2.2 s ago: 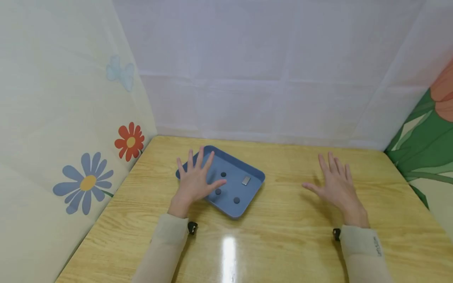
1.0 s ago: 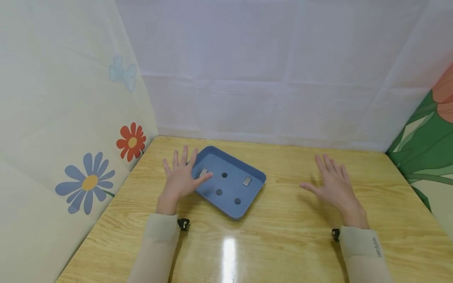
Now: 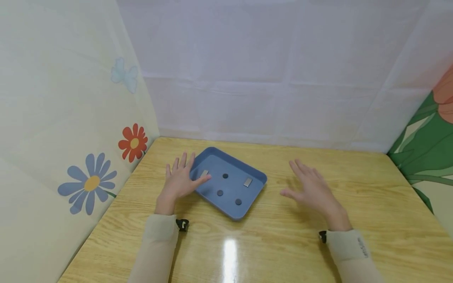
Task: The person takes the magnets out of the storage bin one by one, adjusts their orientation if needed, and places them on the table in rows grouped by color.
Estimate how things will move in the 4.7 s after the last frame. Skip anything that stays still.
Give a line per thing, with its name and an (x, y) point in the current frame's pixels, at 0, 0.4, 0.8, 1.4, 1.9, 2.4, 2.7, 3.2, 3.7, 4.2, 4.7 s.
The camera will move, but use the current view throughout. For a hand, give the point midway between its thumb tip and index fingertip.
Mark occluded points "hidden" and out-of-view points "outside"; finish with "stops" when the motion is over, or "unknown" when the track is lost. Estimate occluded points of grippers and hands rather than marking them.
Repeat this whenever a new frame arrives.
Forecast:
left hand: (194, 163) (193, 164) (194, 166) (195, 168) (196, 170) (194, 176) (194, 180) stops
right hand: (278, 176) (270, 181) (262, 188) (256, 195) (258, 195) (260, 191) (260, 190) (261, 186) (260, 180) (259, 176) (259, 173)

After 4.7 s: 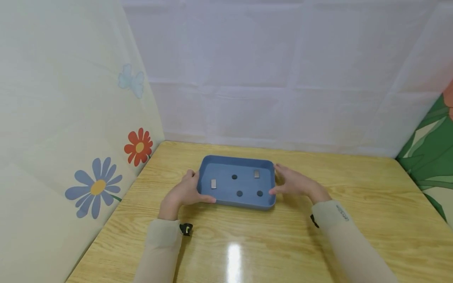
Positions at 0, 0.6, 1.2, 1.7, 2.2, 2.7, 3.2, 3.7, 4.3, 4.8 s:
silver rectangular magnet: (257, 174) (257, 174) (257, 174) (256, 175) (254, 179) (254, 179) (253, 178) (256, 172) (268, 166) (280, 168)
right hand: (264, 177) (255, 171) (248, 173) (248, 176) (249, 179) (249, 182) (247, 182) (250, 176) (263, 171) (276, 172)

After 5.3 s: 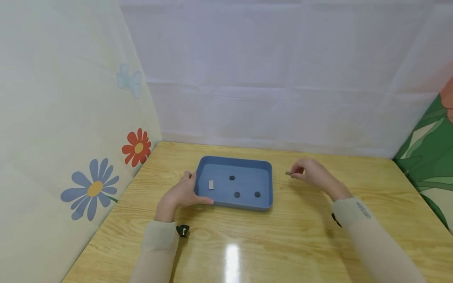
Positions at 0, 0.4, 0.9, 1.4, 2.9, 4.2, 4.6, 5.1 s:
silver rectangular magnet: (289, 173) (287, 183) stops
right hand: (284, 177) (282, 185) (281, 188) (280, 187) (275, 173) (219, 175) (211, 179) (203, 187)

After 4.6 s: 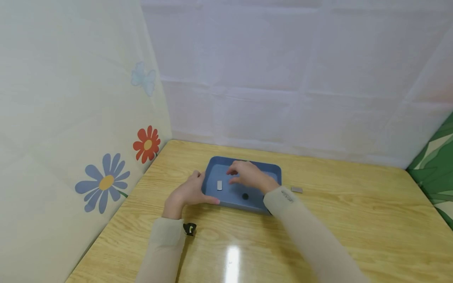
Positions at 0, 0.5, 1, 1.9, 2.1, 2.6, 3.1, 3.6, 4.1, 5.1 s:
silver rectangular magnet: (219, 185) (219, 185) (218, 187) (218, 188) (218, 188) (217, 184) (224, 177) (232, 178) (252, 177) (308, 179)
right hand: (220, 179) (211, 186) (211, 188) (212, 189) (212, 190) (213, 184) (220, 179) (227, 180) (247, 179) (303, 182)

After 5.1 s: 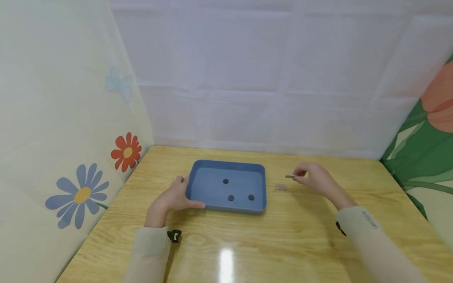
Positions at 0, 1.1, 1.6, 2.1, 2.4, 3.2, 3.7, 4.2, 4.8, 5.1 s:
silver rectangular magnet: (290, 176) (306, 191) (308, 190) stops
right hand: (286, 179) (302, 193) (303, 192) (305, 192) (304, 192) (304, 192) (298, 179) (280, 177) (260, 179) (252, 184)

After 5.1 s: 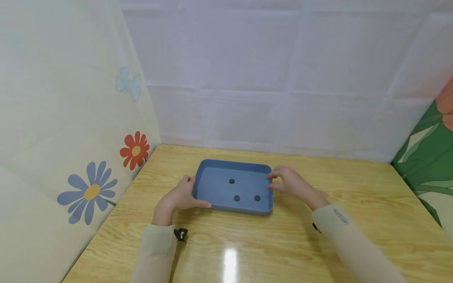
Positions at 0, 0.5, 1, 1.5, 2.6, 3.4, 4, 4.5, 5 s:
black round magnet: (257, 198) (257, 198) (257, 198) (258, 197) (263, 184) (288, 186) (287, 196) (287, 199) (287, 200)
right hand: (259, 185) (250, 194) (249, 200) (249, 196) (256, 186) (280, 189) (279, 198) stops

